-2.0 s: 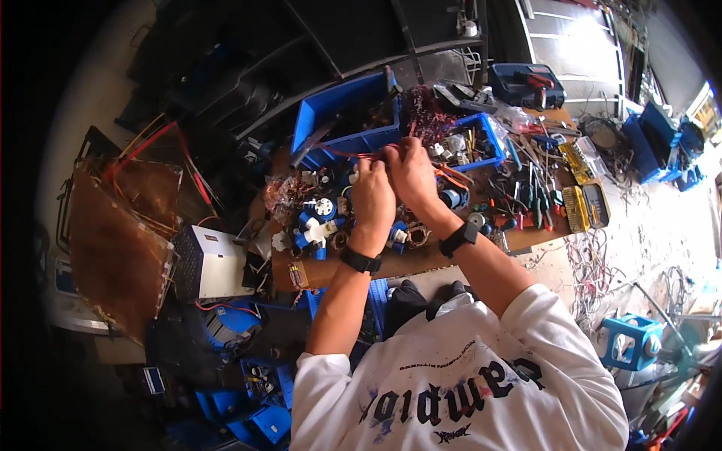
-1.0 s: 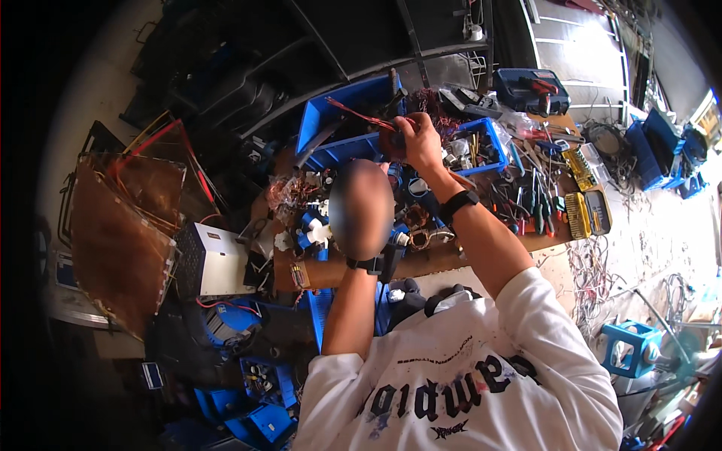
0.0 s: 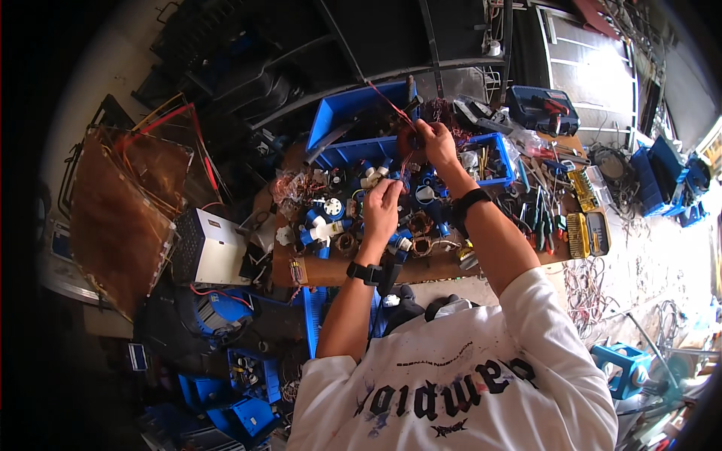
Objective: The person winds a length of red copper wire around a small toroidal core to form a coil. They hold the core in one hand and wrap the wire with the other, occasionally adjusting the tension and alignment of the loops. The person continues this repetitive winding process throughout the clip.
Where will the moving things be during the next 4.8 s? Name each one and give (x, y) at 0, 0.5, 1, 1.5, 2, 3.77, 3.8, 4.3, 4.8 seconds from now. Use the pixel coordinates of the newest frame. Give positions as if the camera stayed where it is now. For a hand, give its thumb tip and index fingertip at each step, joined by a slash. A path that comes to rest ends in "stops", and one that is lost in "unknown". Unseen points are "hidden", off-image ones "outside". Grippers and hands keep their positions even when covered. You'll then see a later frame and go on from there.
copper-wound toroidal coil with wire leads: (411, 140) (406, 158) (426, 131) (412, 110) (414, 94) (385, 110) (385, 109) (373, 132) (324, 179)
left hand: (399, 181)/(402, 189) (400, 172)/(404, 173) (331, 201)/(356, 204) (342, 183)/(359, 186) (366, 226)/(378, 209) (329, 227)/(333, 236) (329, 226)/(333, 234) (331, 208)/(303, 180) (360, 193)/(301, 159)
right hand: (413, 125)/(422, 129) (401, 135)/(410, 134) (444, 110)/(434, 114) (429, 86)/(421, 94) (433, 69)/(418, 75) (409, 79)/(382, 84) (408, 78)/(381, 83) (390, 97)/(383, 101) (314, 167)/(321, 142)

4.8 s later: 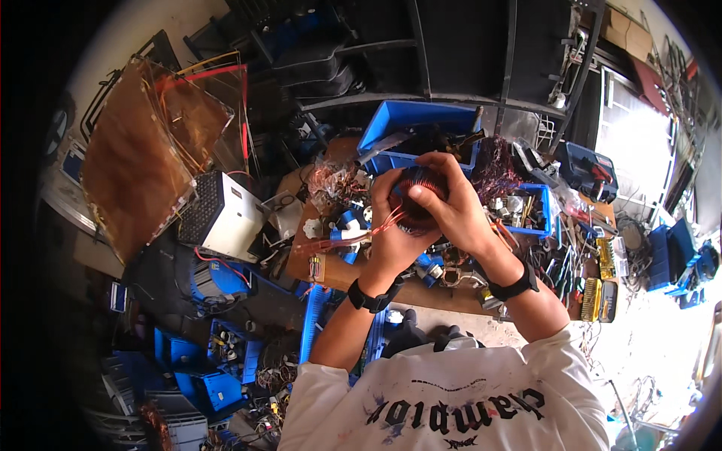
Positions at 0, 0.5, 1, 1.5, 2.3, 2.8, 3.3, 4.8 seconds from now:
copper-wound toroidal coil with wire leads: (417, 198) (365, 176) (376, 170) (378, 174) (388, 166) (396, 166) (396, 166) (384, 167)
left hand: (446, 222)/(399, 169) (392, 198)/(348, 156) (394, 201)/(364, 142) (393, 209)/(375, 145) (400, 199)/(381, 140) (409, 200)/(386, 135) (419, 189)/(380, 139) (363, 143)/(396, 151)
right hand: (416, 184)/(424, 158) (421, 193)/(417, 186) (428, 186)/(425, 185) (424, 170)/(420, 169) (432, 180)/(424, 177) (432, 173)/(423, 169) (431, 167)/(425, 171) (392, 188)/(397, 172)

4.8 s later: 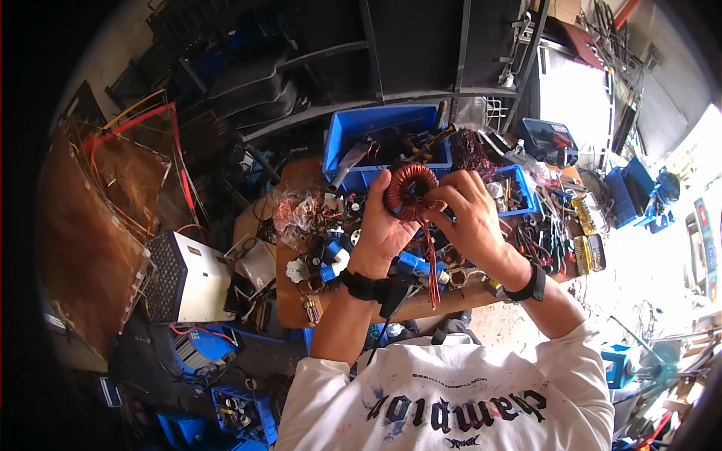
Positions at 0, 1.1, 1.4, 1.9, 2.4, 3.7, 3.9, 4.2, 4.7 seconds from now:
copper-wound toroidal coil with wire leads: (412, 192) (418, 190) (419, 190) (419, 184) (424, 183) (433, 192) (432, 193) (411, 176) (432, 185)
left hand: (379, 167)/(421, 171) (389, 165)/(428, 167) (387, 165)/(427, 164) (391, 161)/(428, 163) (395, 158)/(433, 160) (413, 165)/(443, 167) (406, 163)/(444, 169) (379, 152)/(426, 157) (413, 158)/(443, 165)
right hand: (429, 214)/(434, 195) (450, 200)/(450, 192) (449, 199)/(450, 190) (442, 202)/(449, 188) (451, 197)/(452, 185) (451, 198)/(452, 192) (453, 201)/(454, 198) (465, 205)/(477, 216) (455, 189)/(462, 185)

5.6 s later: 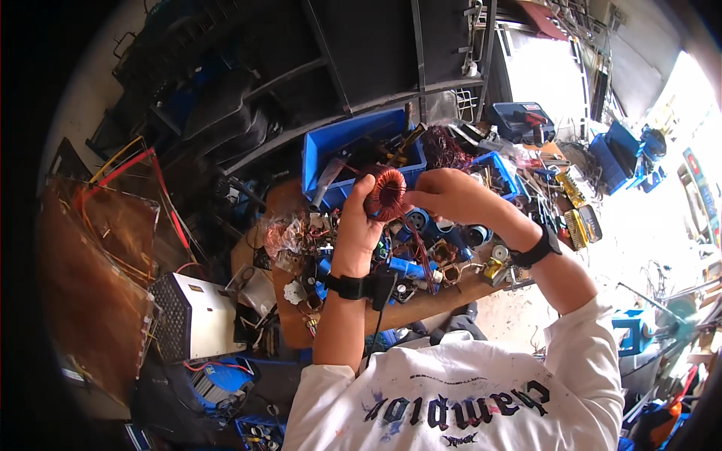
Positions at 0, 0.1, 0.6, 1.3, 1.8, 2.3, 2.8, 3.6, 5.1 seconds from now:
copper-wound toroidal coil with wire leads: (386, 193) (386, 193) (353, 189) (363, 189) (368, 199) (356, 194) (350, 200) (342, 214) (413, 214)
left hand: (366, 176)/(386, 172) (374, 175)/(391, 172) (318, 177)/(359, 164) (328, 177)/(369, 159) (335, 179)/(377, 177) (306, 194)/(363, 158) (310, 198)/(352, 168) (302, 228)/(349, 183) (403, 222)/(417, 180)
right hand: (408, 199)/(422, 205) (402, 193)/(415, 199) (482, 158)/(475, 170) (483, 107)/(479, 120) (543, 86)/(530, 117) (527, 111)/(516, 122) (539, 110)/(525, 116) (507, 109)/(499, 118) (407, 131)/(395, 144)

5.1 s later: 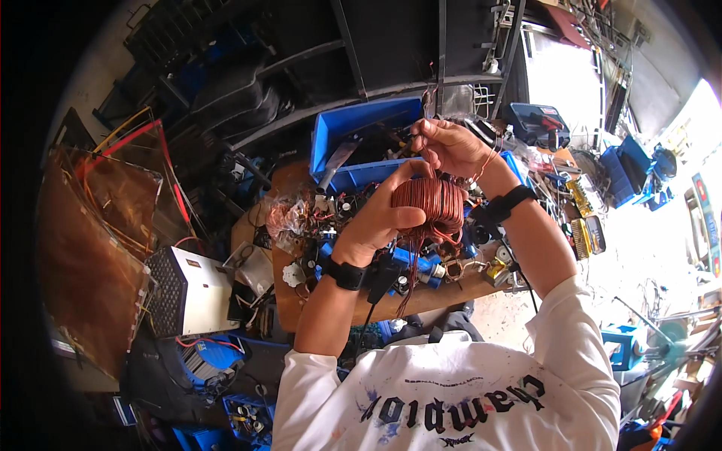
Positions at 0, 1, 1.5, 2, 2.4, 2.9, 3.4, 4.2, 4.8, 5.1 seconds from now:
copper-wound toroidal coil with wire leads: (429, 207) (440, 198) (417, 179) (408, 186) (404, 188) (402, 185) (412, 188) (458, 188) (444, 199) (496, 198)
left hand: (420, 216)/(435, 172) (432, 183)/(441, 169) (419, 167)/(415, 161) (385, 159)/(416, 165) (388, 165)/(409, 169) (384, 162)/(410, 166) (396, 167)/(416, 168) (440, 165)/(459, 165) (416, 185)/(443, 171) (484, 196)/(489, 162)
right hand: (427, 120)/(414, 132) (414, 139)/(390, 152) (443, 192)/(447, 189) (442, 206)/(446, 210) (443, 211)/(450, 212) (423, 193)/(431, 195) (469, 232)/(473, 228) (559, 188)/(550, 185) (571, 133)/(568, 139) (532, 130)/(529, 135)

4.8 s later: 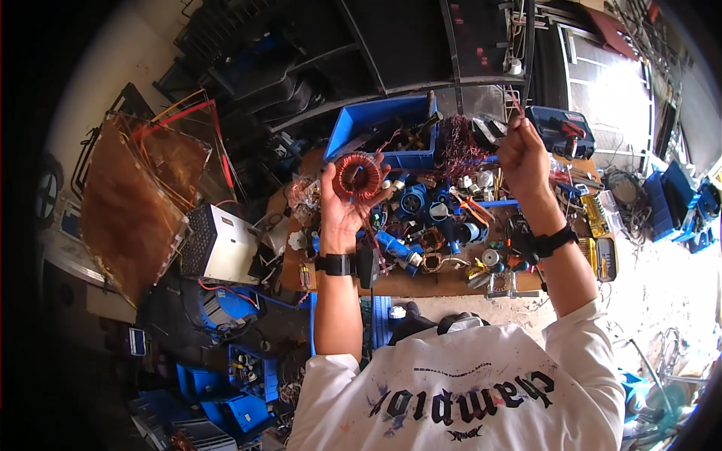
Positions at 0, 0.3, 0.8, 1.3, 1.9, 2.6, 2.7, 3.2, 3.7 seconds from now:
copper-wound toroidal coil with wire leads: (359, 178) (374, 176) (365, 181) (341, 203) (348, 195) (367, 202) (368, 203) (410, 218) (392, 183)
left hand: (327, 164)/(365, 155) (339, 170)/(384, 146) (343, 170)/(370, 158) (307, 196)/(344, 175) (318, 190)/(347, 172) (344, 206)/(368, 175) (344, 209)/(370, 176) (379, 233)/(422, 188) (378, 194)/(398, 153)
right hand: (523, 121)/(514, 128) (502, 124)/(495, 129) (461, 98)/(464, 106) (573, 86)/(561, 97) (460, 117)/(479, 121) (478, 137)/(461, 139) (478, 130)/(464, 135) (436, 105)/(437, 119) (463, 130)/(437, 150)

